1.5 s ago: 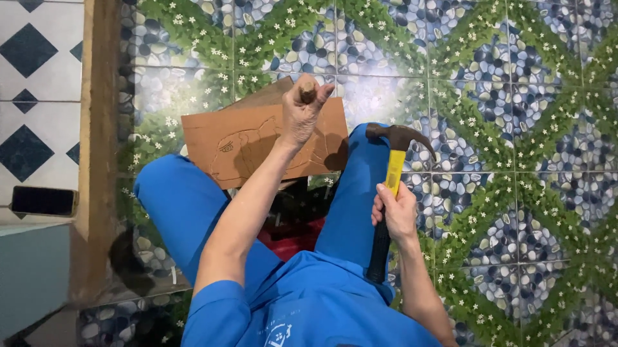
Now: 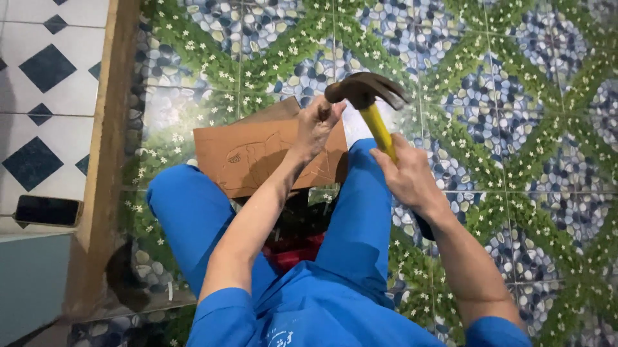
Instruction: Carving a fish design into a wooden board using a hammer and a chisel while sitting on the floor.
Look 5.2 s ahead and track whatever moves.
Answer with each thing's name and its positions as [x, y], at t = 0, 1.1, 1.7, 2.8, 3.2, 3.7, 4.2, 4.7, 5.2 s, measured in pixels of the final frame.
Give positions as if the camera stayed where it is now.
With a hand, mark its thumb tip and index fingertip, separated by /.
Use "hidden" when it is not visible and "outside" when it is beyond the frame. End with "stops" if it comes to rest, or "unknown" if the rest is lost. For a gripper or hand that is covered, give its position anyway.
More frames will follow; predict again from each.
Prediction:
claw hammer with yellow and black handle: [386, 145] [390, 145] [385, 179] [403, 181] [401, 184] [401, 182] [433, 161] [404, 174] [399, 174]
wooden-handled chisel: [323, 113] [311, 105] [277, 104] [349, 172] [349, 161] [347, 151] [338, 134] stops
left hand: [349, 103]/[330, 117] [327, 92]/[317, 105] [259, 81]/[263, 77] [378, 183]/[364, 184] [377, 163]/[364, 171] [376, 146]/[363, 155] [369, 125]/[351, 144] [367, 129]/[355, 139] [367, 132]/[350, 140]
right hand: [373, 149]/[382, 150] [372, 153]/[379, 154] [374, 178]/[376, 182] [397, 176]/[393, 180] [395, 177]/[395, 182] [394, 176]/[393, 181] [417, 165]/[411, 173] [391, 178]/[391, 194] [382, 177]/[384, 181]

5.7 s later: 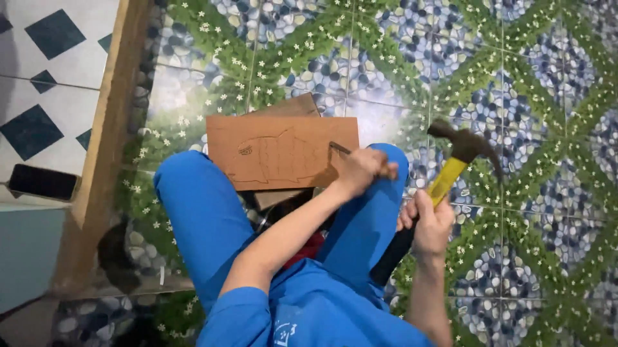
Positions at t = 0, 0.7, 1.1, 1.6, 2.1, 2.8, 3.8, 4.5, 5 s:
claw hammer with yellow and black handle: [436, 193] [404, 205] [405, 206] [408, 205] [406, 206] [402, 203] stops
wooden-handled chisel: [362, 160] [282, 131] [318, 135] [362, 169] [311, 123] [287, 118] [307, 119] [313, 122] [316, 122]
left hand: [395, 166]/[381, 172] [327, 149]/[308, 130] [346, 139]/[344, 127] [395, 178]/[383, 178] [329, 110]/[320, 102] [277, 94]/[274, 95] [316, 106]/[306, 104] [325, 114]/[315, 112] [327, 111]/[319, 112]
right hand: [425, 187]/[416, 208] [397, 199]/[394, 203] [398, 199]/[396, 203] [403, 200]/[400, 206] [399, 200]/[397, 203] [396, 196]/[394, 200] stops

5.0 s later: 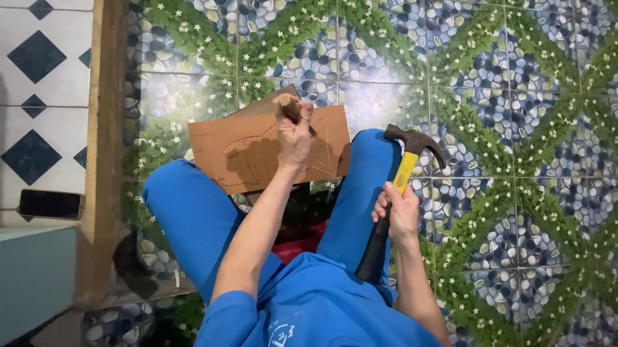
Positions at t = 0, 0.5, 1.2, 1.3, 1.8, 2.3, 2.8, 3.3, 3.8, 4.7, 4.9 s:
claw hammer with yellow and black handle: [398, 190] [397, 190] [397, 189] [397, 190] [398, 189] [398, 188] [398, 189] [398, 188] [403, 189] [412, 189] [426, 179]
wooden-handled chisel: [297, 115] [302, 116] [303, 115] [303, 114] [275, 123] [270, 128] [270, 127] [306, 119] [353, 163] [342, 147] [344, 145]
left hand: [308, 102]/[300, 104] [315, 103]/[307, 103] [313, 102]/[305, 100] [310, 98]/[305, 100] [260, 98]/[257, 102] [250, 107]/[246, 111] [254, 103]/[250, 108] [321, 104]/[313, 109] [379, 163]/[369, 174] [370, 137]/[358, 153] [374, 137]/[361, 148]
right hand: [389, 183]/[388, 189] [388, 183]/[389, 188] [389, 183]/[389, 188] [389, 183]/[389, 188] [389, 182]/[389, 186] [389, 181]/[389, 186] [389, 181]/[389, 186] [390, 180]/[389, 186] [395, 183]/[396, 188] [405, 182]/[406, 188] [415, 177]/[416, 184]

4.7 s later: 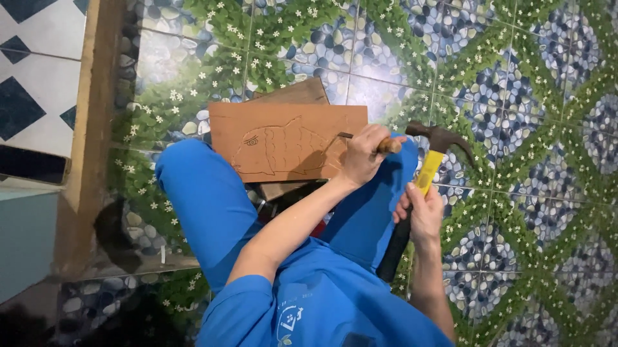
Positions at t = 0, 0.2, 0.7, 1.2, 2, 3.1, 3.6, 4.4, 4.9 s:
claw hammer with yellow and black handle: [418, 191] [439, 184] [450, 180] [432, 188] [428, 185] [405, 196] stops
wooden-handled chisel: [369, 142] [369, 140] [370, 137] [366, 134] [361, 136] [283, 118] [290, 112] [371, 156] [373, 152]
left hand: [400, 136]/[384, 150] [402, 137]/[386, 145] [400, 131]/[386, 141] [395, 129]/[374, 145] [390, 125]/[372, 145] [315, 113]/[304, 116] [319, 114]/[314, 104] [399, 165]/[396, 164] [400, 157]/[393, 157]
right hand: [413, 183]/[413, 190] [428, 181]/[428, 188] [435, 180]/[432, 187] [414, 190]/[411, 198] [410, 187]/[411, 191] [396, 191]/[395, 197] stops

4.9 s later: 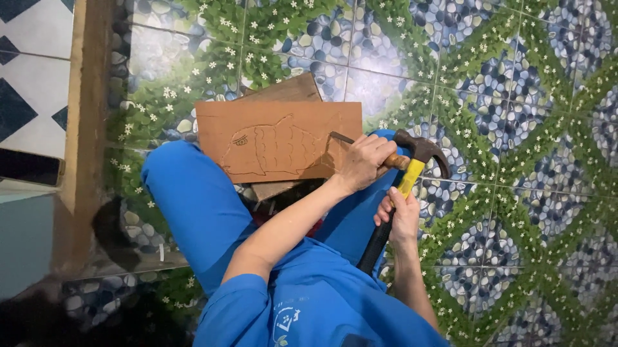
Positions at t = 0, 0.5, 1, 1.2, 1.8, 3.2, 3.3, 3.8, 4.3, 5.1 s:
claw hammer with yellow and black handle: [403, 192] [404, 193] [406, 193] [405, 193] [408, 195] [457, 192] [416, 194] [443, 195] [403, 195] [402, 190]
wooden-handled chisel: [369, 150] [367, 146] [365, 142] [365, 142] [365, 140] [355, 127] [356, 133] [358, 143] [315, 135] [285, 110]
left hand: [397, 157]/[389, 156] [400, 148]/[389, 151] [401, 138]/[383, 150] [402, 137]/[383, 149] [400, 138]/[384, 146] [376, 124]/[370, 130] [378, 130]/[366, 138] [375, 154]/[372, 153] [338, 139]/[336, 143] [325, 117]/[307, 96]
right hand: [394, 189]/[392, 192] [396, 189]/[395, 193] [396, 189]/[395, 194] [395, 188]/[395, 193] [400, 190]/[399, 196] [435, 197]/[424, 206] [399, 200]/[402, 200] [431, 193]/[423, 205] [395, 189]/[393, 195] [394, 185]/[392, 190]

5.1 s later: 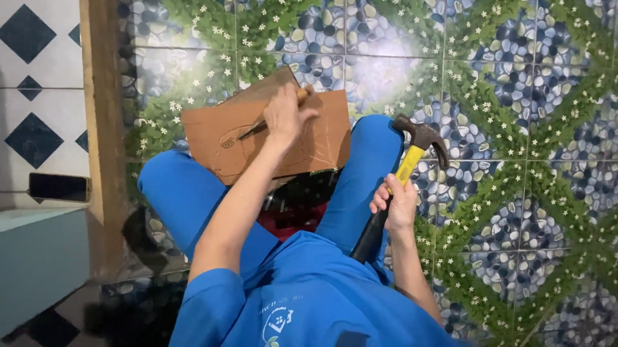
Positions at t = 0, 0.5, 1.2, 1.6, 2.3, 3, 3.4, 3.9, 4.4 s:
wooden-handled chisel: [276, 113] [275, 140] [259, 134] [263, 136] [308, 168] [315, 172] [308, 159] [315, 161] [309, 152]
left hand: [317, 114]/[296, 96] [311, 132]/[297, 127] [296, 146]/[279, 116] [288, 137]/[286, 113] [330, 175]/[316, 133] [337, 174]/[315, 131] [329, 162]/[310, 120] [339, 163]/[335, 145] [328, 150]/[318, 120]

